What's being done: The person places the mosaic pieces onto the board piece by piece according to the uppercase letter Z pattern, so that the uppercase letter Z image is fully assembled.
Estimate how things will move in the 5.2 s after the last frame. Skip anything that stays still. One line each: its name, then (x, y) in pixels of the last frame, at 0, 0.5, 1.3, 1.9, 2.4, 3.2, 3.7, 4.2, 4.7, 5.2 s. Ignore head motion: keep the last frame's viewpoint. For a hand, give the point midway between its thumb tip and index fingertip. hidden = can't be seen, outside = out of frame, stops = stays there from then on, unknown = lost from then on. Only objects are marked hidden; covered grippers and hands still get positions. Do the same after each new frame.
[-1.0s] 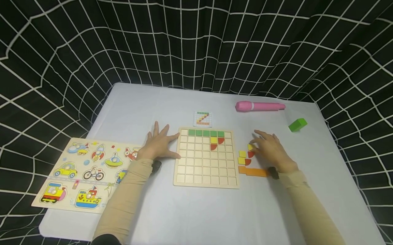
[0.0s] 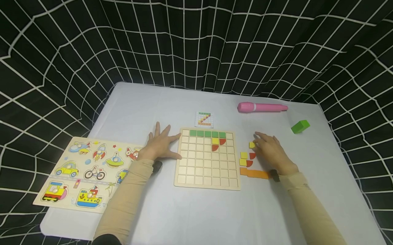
yellow square mosaic tile: (252, 145) (240, 141) (209, 146) stops
red quarter-circle mosaic tile: (252, 156) (252, 156) (252, 156) (252, 156) hidden hidden (253, 155) (253, 155) (247, 151) (228, 149)
right hand: (258, 146) (246, 142) (215, 147) (213, 149) (219, 145) (252, 147) (257, 156) (256, 157) (251, 153) (231, 150)

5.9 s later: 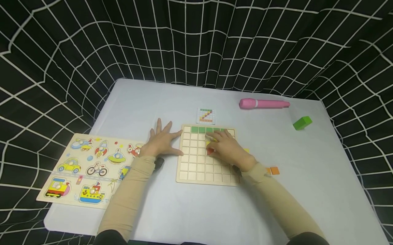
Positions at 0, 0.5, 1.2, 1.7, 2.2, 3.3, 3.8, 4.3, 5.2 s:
yellow square mosaic tile: (247, 151) (247, 151) hidden hidden (245, 151) (233, 144) (212, 145) (202, 150) (201, 151)
right hand: (213, 153) (212, 153) (229, 148) (247, 149) (250, 151) (238, 146) (217, 147) (207, 152) (207, 150)

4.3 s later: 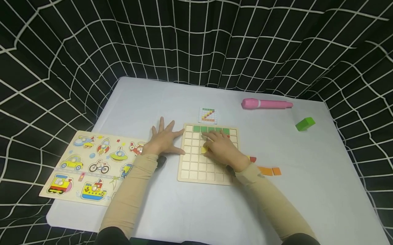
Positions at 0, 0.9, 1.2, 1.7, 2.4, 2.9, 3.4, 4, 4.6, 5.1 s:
red quarter-circle mosaic tile: (252, 159) (252, 159) (252, 159) (252, 159) (252, 159) (254, 158) (255, 157) (236, 151) (212, 154) (204, 157)
right hand: (209, 151) (209, 149) (215, 148) (234, 145) (256, 155) (258, 159) (257, 159) (239, 153) (214, 155) (207, 158)

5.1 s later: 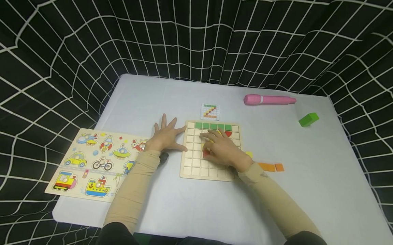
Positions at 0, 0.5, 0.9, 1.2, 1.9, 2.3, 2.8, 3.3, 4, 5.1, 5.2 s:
yellow square mosaic tile: (249, 154) (249, 154) (249, 154) (249, 154) (249, 154) (249, 154) (249, 153) (239, 147) (209, 148) (197, 153) (197, 153)
right hand: (209, 155) (208, 155) (212, 152) (228, 145) (253, 152) (254, 155) (254, 154) (244, 149) (215, 152) (203, 154) (206, 153)

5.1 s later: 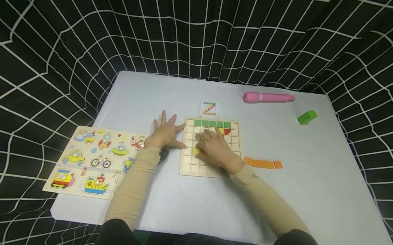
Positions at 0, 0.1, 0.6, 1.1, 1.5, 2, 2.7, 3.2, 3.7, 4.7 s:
orange square mosaic tile: (248, 161) (248, 161) (248, 161) (248, 161) (248, 161) (246, 154) (208, 152) (197, 158) stops
right hand: (202, 152) (205, 151) (232, 148) (251, 157) (253, 162) (250, 157) (213, 154) (202, 159) (200, 159) (225, 145)

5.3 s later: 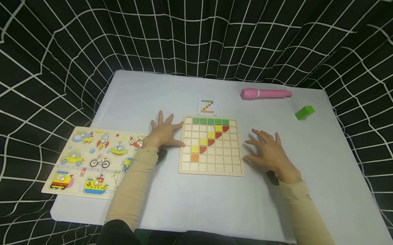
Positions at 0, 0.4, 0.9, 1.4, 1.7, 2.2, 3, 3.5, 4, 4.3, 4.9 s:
orange square mosaic tile: hidden (254, 159) (253, 156) (231, 153) (215, 156) (203, 157) stops
right hand: (249, 151) (258, 159) (257, 158) (235, 154) (218, 158) (207, 156) (207, 159) (213, 154) (232, 147) (247, 149) (267, 159)

